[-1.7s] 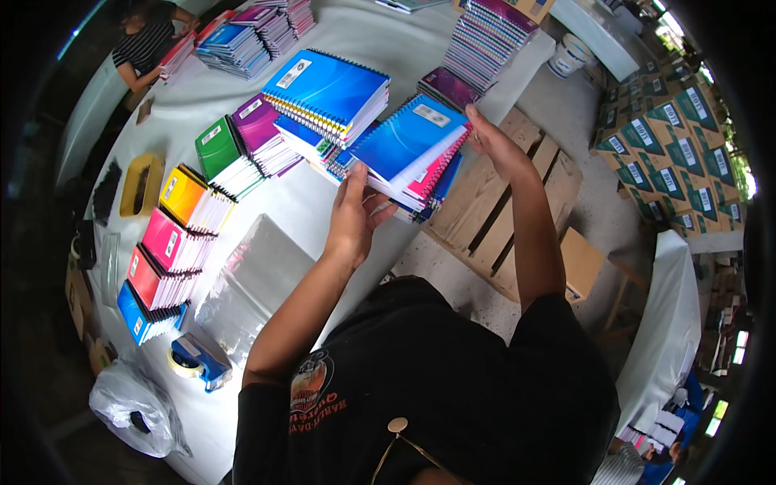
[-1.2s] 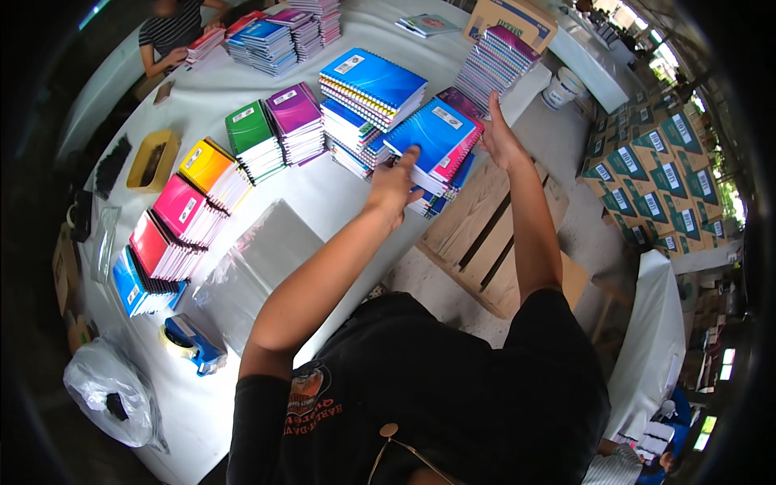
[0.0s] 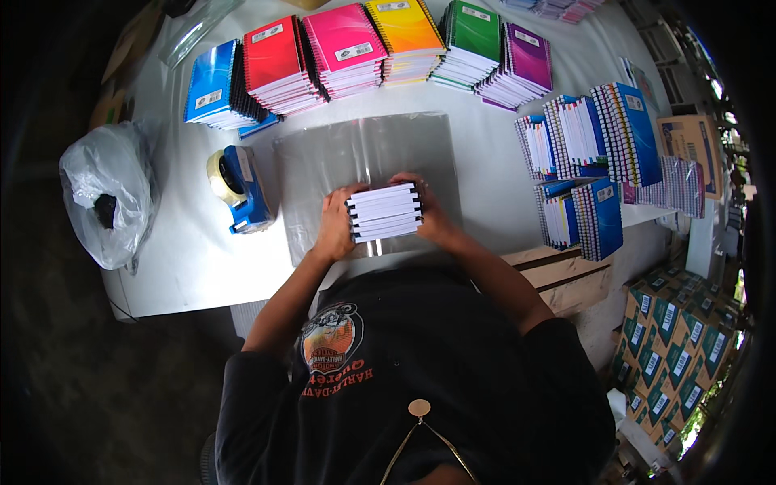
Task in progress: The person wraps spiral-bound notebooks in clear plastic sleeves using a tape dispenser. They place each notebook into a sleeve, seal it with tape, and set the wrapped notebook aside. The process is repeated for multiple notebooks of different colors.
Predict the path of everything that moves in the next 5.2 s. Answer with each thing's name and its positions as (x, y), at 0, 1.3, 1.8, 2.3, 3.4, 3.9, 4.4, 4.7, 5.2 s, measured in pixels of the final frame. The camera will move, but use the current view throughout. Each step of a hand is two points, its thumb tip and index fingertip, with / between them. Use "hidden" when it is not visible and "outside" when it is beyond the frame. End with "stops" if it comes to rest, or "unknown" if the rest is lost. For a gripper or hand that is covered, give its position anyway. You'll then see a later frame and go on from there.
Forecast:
bundle of spiral notebooks with blue and purple outer covers: (384, 212) (367, 190) stops
left hand: (373, 227)/(367, 190) (354, 193)/(327, 167) (315, 207)/(286, 198) (303, 198)/(273, 191) (306, 196)/(277, 184) (293, 186)/(294, 188) (293, 187)/(283, 187) (291, 195)/(283, 195) (314, 182)/(295, 177)
right hand: (386, 216)/(395, 176) (393, 191)/(400, 160) (435, 189)/(446, 170) (426, 190)/(443, 168) (423, 194)/(436, 168) (421, 197)/(434, 170) (438, 176)/(439, 180) (436, 179)/(436, 178) (411, 141)/(418, 117)

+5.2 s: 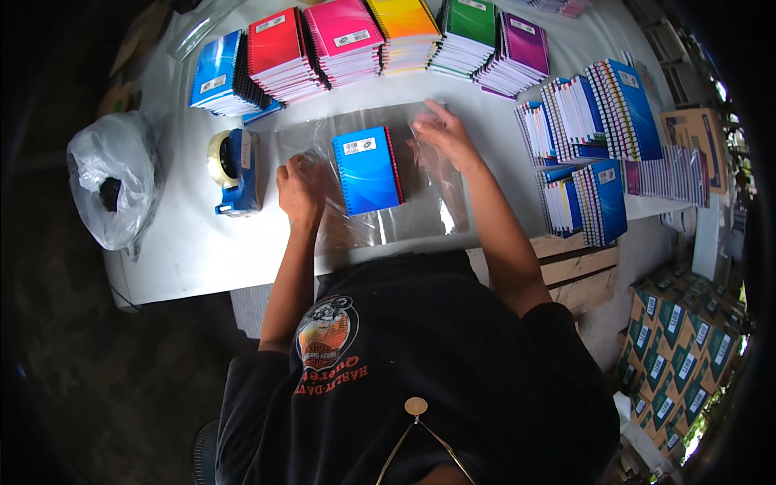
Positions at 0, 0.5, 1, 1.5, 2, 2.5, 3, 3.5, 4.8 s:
left hand: (321, 164)/(301, 160) (312, 181)/(301, 178) (318, 199)/(318, 192) (314, 232)/(317, 237) (313, 164)/(312, 169) (327, 200)/(326, 204) (372, 192)/(364, 194) (360, 174)/(347, 133) (385, 254)/(388, 224)
right hand: (416, 124)/(424, 103) (435, 170)/(437, 150) (446, 166)/(445, 165) (447, 185)/(449, 183) (424, 144)/(433, 136) (423, 167)/(432, 153) (382, 174)/(387, 179) (363, 182)/(369, 178) (370, 189)/(381, 190)

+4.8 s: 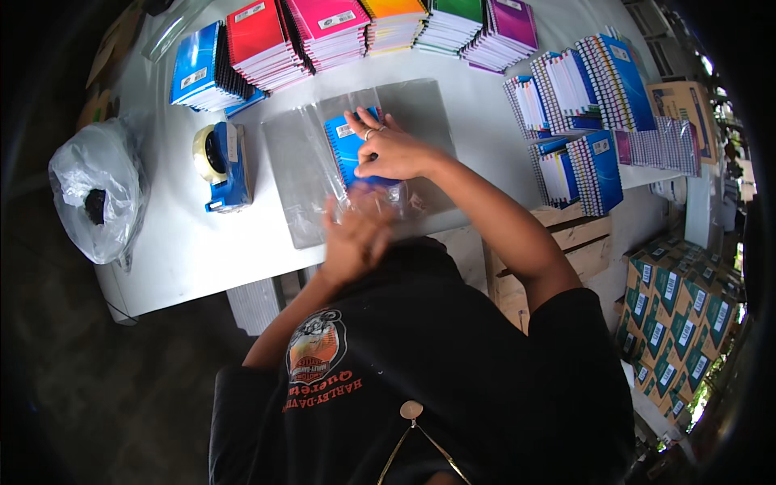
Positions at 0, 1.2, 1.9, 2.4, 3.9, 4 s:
bundle of spiral notebooks with blue and purple outer covers: (363, 150) (365, 151) (361, 153) (363, 151) (362, 130) (363, 129)
clear plastic wrapping sheet: (364, 155) (366, 154) (361, 156) (363, 155) (363, 130) (363, 129)
left hand: (384, 236)/(385, 206) (180, 229)/(185, 230) (335, 173)/(313, 125) (320, 148)/(310, 138) (366, 109)/(344, 82) (365, 110)/(352, 92)
right hand: (363, 172)/(374, 172) (375, 179)/(348, 134) (372, 184)/(341, 126) (376, 119)/(383, 122) (368, 154)/(354, 135) (368, 153)/(354, 135)

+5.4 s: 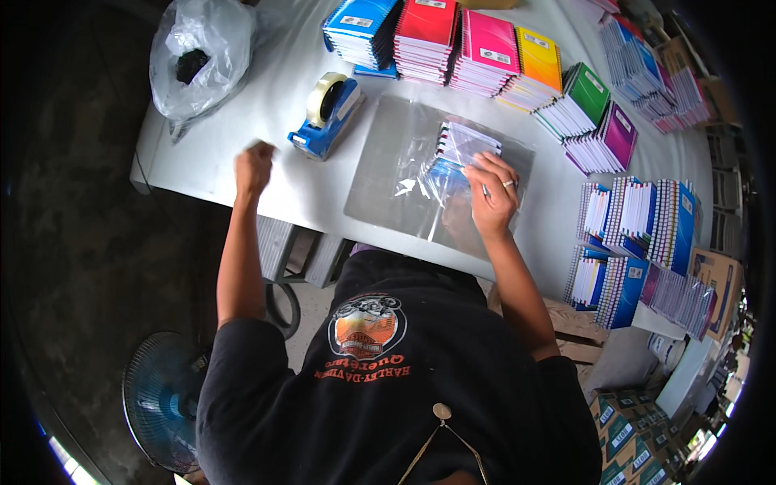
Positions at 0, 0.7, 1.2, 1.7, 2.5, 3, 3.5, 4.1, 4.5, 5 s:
bundle of spiral notebooks with blue and purple outer covers: (464, 153) (458, 154) (453, 147) (491, 155) (483, 158) (482, 156) (489, 157) (483, 156) (480, 152) (469, 147)
clear plastic wrapping sheet: (462, 156) (458, 156) (452, 149) (493, 156) (483, 158) (483, 156) (489, 157) (484, 156) (480, 152) (469, 147)
left hand: (272, 145)/(271, 149) (445, 168)/(432, 179) (431, 172)/(422, 130) (450, 106)/(437, 63) (461, 183)/(447, 105) (457, 171)/(467, 154) (480, 176)/(474, 111) (477, 151)/(482, 143) (465, 156)/(479, 145) (334, 114)/(308, 106)
right hand: (469, 171)/(470, 170) (453, 182)/(459, 148) (471, 177)/(499, 122) (537, 139)/(543, 113) (463, 188)/(508, 138) (490, 148)/(505, 137) (460, 183)/(482, 158) (455, 181)/(467, 160) (471, 166)/(495, 139) (463, 168)/(473, 163)

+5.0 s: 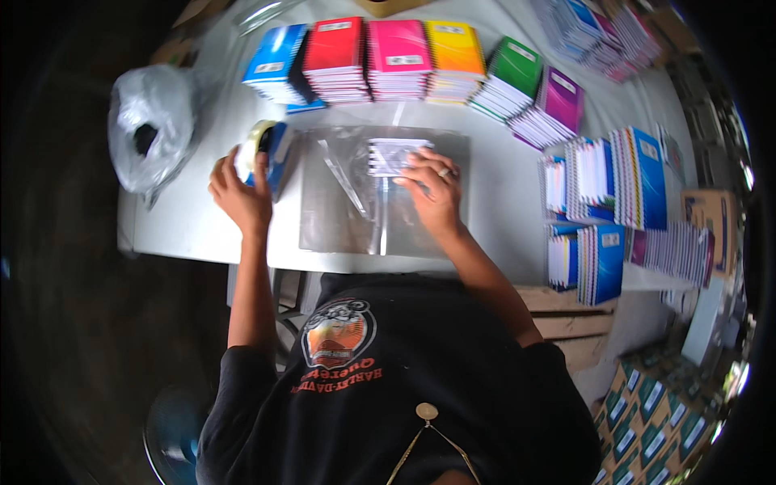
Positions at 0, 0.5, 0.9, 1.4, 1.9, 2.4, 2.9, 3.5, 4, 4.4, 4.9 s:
bundle of spiral notebooks with blue and purple outer covers: (400, 159) (402, 157) (401, 157) (399, 163) (410, 179) (661, 335) (647, 240) (644, 247) stops
clear plastic wrapping sheet: (400, 159) (402, 157) (401, 157) (399, 163) (410, 179) (661, 335) (647, 240) (644, 247) stops
clear plastic wrapping sheet: (383, 189) (383, 189) (383, 189) (383, 189) (384, 185) (385, 180) (377, 184) (379, 182) (380, 187) (381, 173) (386, 180)
left hand: (267, 161)/(245, 159) (249, 184)/(263, 184) (242, 172)/(252, 177) (397, 181)/(396, 201) (374, 191)/(359, 174) (362, 186)/(350, 171) (349, 198)/(347, 183) (374, 227)/(364, 216) (354, 244)/(345, 214) (353, 241)/(339, 207) (348, 243)/(338, 219)
right hand: (401, 180)/(407, 173) (405, 177)/(412, 171) (401, 178)/(410, 172) (405, 184)/(398, 151) (404, 196)/(411, 137) (632, 367)/(678, 347) (633, 261)/(655, 250) (633, 326)/(646, 316) (411, 249)/(418, 220) (414, 197)/(425, 173) (386, 147)/(395, 116)

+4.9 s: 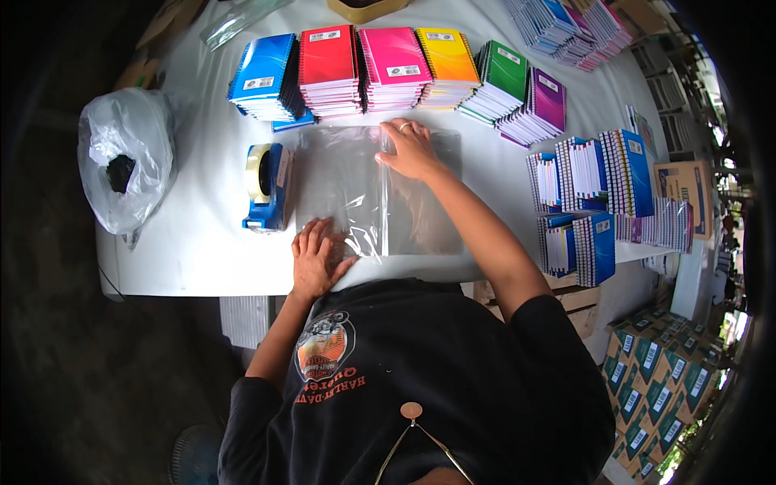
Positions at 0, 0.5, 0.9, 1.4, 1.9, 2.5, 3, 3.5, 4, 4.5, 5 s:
bundle of spiral notebooks with blue top cover: (594, 249) (594, 249) (594, 249) (594, 249) (594, 249) (594, 249) (594, 249) (594, 249) (583, 238) (584, 283) (384, 198)
pedestal fan with blue blades: (196, 457) (196, 457) (196, 457) (196, 457) (207, 479) (213, 475) hidden hidden hidden hidden hidden
left hand: (353, 259)/(340, 236) (349, 257)/(332, 232) (275, 210)/(240, 206) (193, 310)/(171, 329) (176, 416)/(161, 426) (182, 347)/(172, 347) (384, 230)/(365, 191) (389, 226)/(379, 180) (416, 228)/(409, 184) (420, 235)/(415, 193) (388, 223)/(379, 191)
right hand: (377, 157)/(383, 124) (382, 173)/(399, 134) (375, 201)/(391, 157) (377, 205)/(382, 190) (381, 200)/(384, 185) (373, 223)/(374, 196) (369, 230)/(369, 197) (512, 241)/(536, 235) (603, 259)/(596, 256) (602, 313)/(597, 294) (411, 238)/(431, 188)

